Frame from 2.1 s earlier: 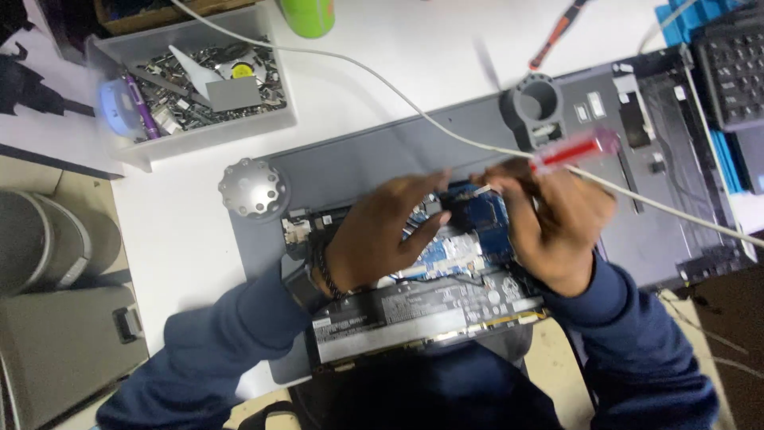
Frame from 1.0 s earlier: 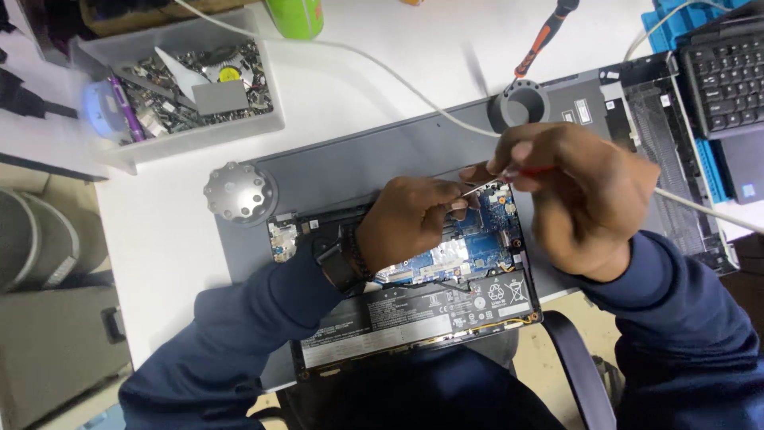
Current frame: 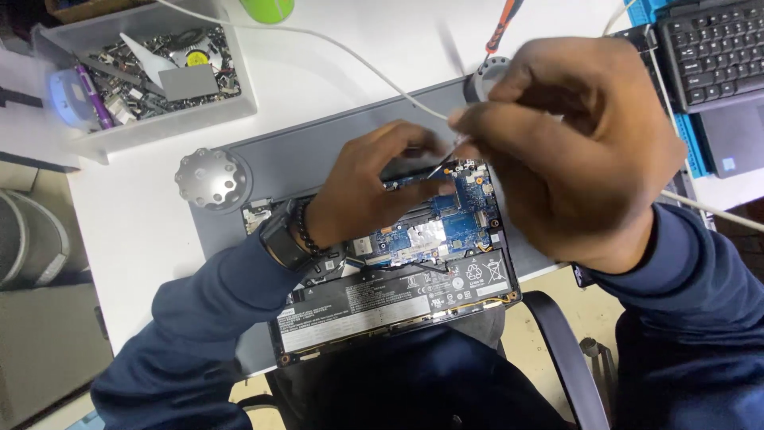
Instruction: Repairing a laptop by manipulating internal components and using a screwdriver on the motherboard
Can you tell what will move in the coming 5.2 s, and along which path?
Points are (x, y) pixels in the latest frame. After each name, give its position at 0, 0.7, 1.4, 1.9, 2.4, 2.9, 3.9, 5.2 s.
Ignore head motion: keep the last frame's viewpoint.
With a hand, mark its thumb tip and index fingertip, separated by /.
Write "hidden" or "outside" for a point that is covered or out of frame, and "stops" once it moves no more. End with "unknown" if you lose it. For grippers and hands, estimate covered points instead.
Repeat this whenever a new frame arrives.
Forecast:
long screwdriver with translucent red handle: (460, 145) (470, 144) (483, 117) (560, 117) (612, 260) (638, 332) (492, 253) (491, 253)
left hand: (449, 187)/(437, 153) (441, 181)/(457, 158) (435, 200)/(443, 135) (414, 181)/(418, 178) (400, 160)/(403, 155) (419, 158)/(412, 159) (271, 148)/(276, 141) (257, 157)/(261, 146)
right hand: (461, 102)/(471, 112) (492, 127)/(443, 113) (506, 103)/(508, 32) (619, 99)/(693, 11) (723, 355)/(667, 310) (679, 340)/(734, 325) (514, 238)/(514, 205) (511, 237)/(511, 205)

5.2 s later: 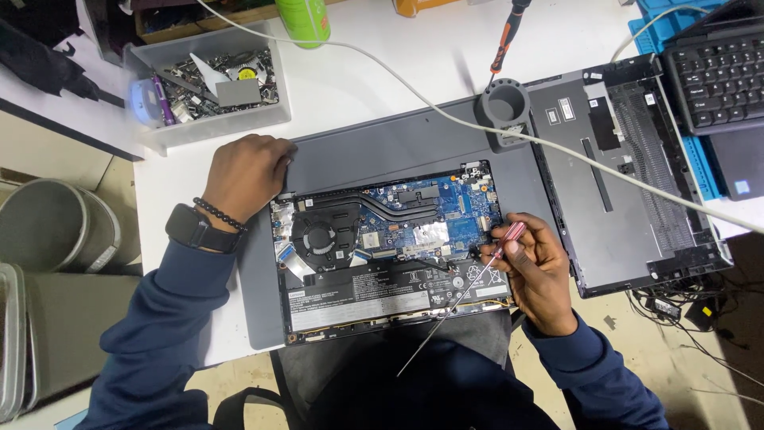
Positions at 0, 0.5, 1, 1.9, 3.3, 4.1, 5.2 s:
long screwdriver with translucent red handle: (492, 259) (634, 332) (586, 294) (520, 198) (462, 196) (477, 196) (476, 193)
left hand: (285, 159)/(290, 151) (398, 226)/(406, 191) (411, 241)/(421, 197) (405, 226)/(419, 208) (408, 229)/(412, 224) (408, 226)/(402, 227) (405, 226)/(399, 227)
right hand: (511, 244)/(512, 216) (739, 341)/(736, 351) (649, 334)/(605, 293) (569, 211)/(592, 178) (489, 190)/(508, 157) (507, 187)/(545, 157) (507, 176)/(537, 149)

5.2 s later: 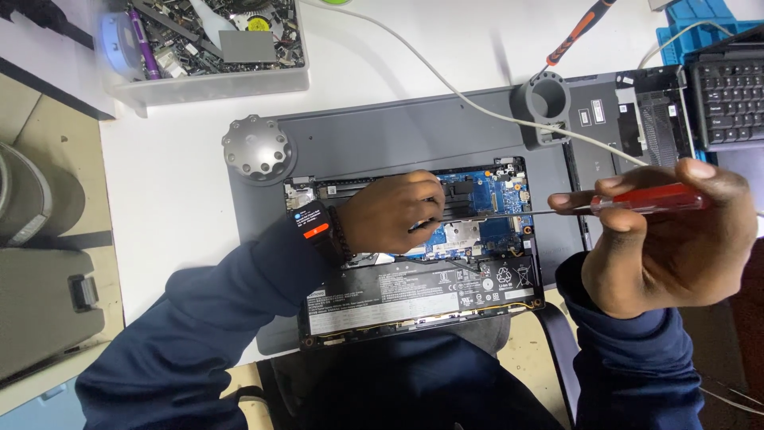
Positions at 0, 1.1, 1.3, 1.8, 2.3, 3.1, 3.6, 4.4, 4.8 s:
long screwdriver with translucent red handle: (586, 209) (595, 211) (592, 208) (571, 197) (563, 208) (538, 189) (537, 199) (517, 228) (541, 209)
left hand: (440, 224)/(431, 225) (438, 240)/(419, 232) (437, 238)/(420, 231) (422, 219)/(432, 208) (421, 220)/(426, 212) (427, 222)/(435, 208) (463, 220)/(488, 203) (475, 246)/(448, 224) (463, 229)/(482, 214)
right hand: (627, 194)/(691, 171) (630, 202)/(707, 178) (630, 192)/(697, 169) (604, 190)/(661, 158) (592, 201)/(638, 176) (551, 177)/(567, 150) (574, 186)/(565, 191) (535, 258)/(579, 198) (599, 218)/(607, 234)

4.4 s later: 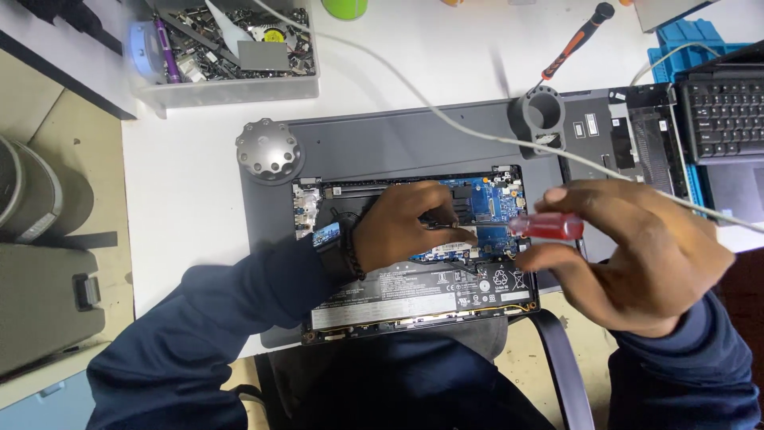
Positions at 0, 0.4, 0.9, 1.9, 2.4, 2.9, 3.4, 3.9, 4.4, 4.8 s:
long screwdriver with translucent red handle: (511, 226) (532, 207) (515, 231) (540, 211) (543, 205) (583, 203) (665, 321) (657, 306) (645, 289) (671, 305)
left hand: (472, 245)/(447, 224) (461, 228)/(478, 214) (472, 246)/(474, 223) (463, 235)/(473, 218) (461, 239)/(464, 222) (447, 220)/(449, 221) (433, 220)/(438, 221) (313, 134)/(326, 137) (320, 140)/(323, 137) (376, 166)/(384, 162)
right hand: (526, 251)/(566, 196) (584, 213)/(590, 226) (567, 248)/(607, 226) (605, 219)/(617, 209) (558, 211)/(634, 164) (634, 199)/(723, 172) (718, 355)/(737, 330) (699, 324)/(752, 326) (688, 303)/(751, 293) (708, 330)/(759, 335)

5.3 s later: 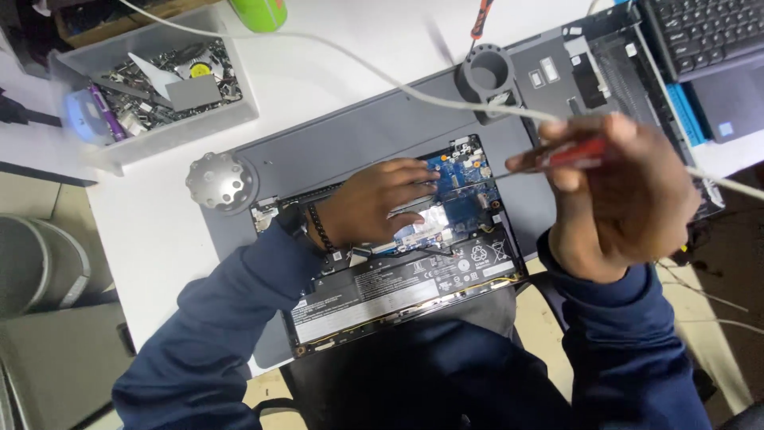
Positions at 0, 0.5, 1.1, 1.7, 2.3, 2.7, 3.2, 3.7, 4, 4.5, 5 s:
long screwdriver with translucent red handle: (535, 166) (531, 158) (514, 171) (524, 175) (524, 171) (498, 175) (509, 131) (493, 166) (546, 156) (551, 167) (543, 163)
left hand: (426, 223)/(436, 190) (423, 223)/(434, 190) (423, 223)/(433, 189) (423, 222)/(431, 196) (423, 223)/(430, 197) (423, 223)/(434, 194) (422, 223)/(431, 195) (423, 223)/(432, 195) (422, 224)/(432, 195) (423, 223)/(430, 195) (422, 220)/(448, 202)
right hand: (577, 166)/(623, 136) (570, 151)/(607, 111) (533, 162)/(580, 135) (553, 168)/(609, 141) (553, 161)/(608, 134) (521, 164)/(534, 144) (516, 121)/(570, 79) (506, 160)/(554, 126) (600, 166)/(593, 138) (572, 160)/(630, 124) (562, 150)/(613, 114)

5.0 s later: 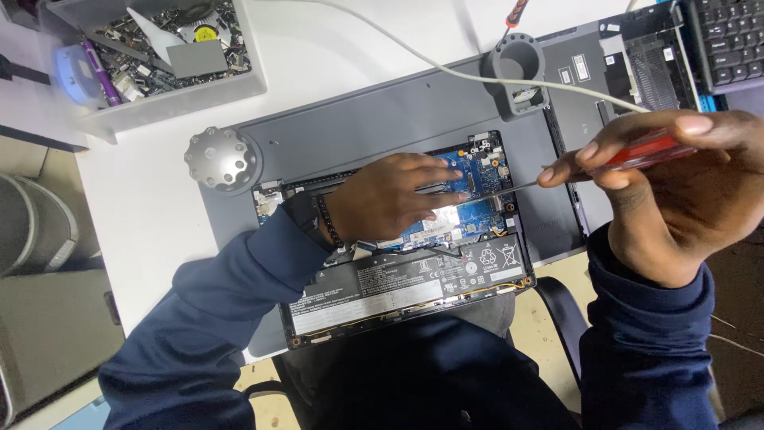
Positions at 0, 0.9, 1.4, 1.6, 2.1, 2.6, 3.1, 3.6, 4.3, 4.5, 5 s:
long screwdriver with translucent red handle: (590, 171) (654, 209) (518, 208) (514, 190) (501, 180) (498, 163) (465, 143) (454, 143) stops
orange and black precision screwdriver: (516, 13) (516, 13) (516, 13) (516, 13) outside (663, 75) (558, 202) (523, 183) (502, 178) (503, 178) (485, 190)
left hand: (435, 215)/(464, 199) (442, 225)/(450, 211) (466, 243)/(496, 237) (462, 226)/(491, 215) (461, 225)/(485, 209) (443, 197)/(465, 172) (411, 163)/(424, 142) (401, 164)/(415, 146) stops
right hand: (610, 157)/(687, 125) (687, 215)/outside (582, 189)/(585, 163) (576, 39)/outside (523, 13)/(536, 3) (569, 119)/(586, 104) (492, 209)/(513, 177) (494, 187)/(500, 181) (484, 180)/(491, 180) (485, 182)/(492, 180) (453, 189)/(465, 179)

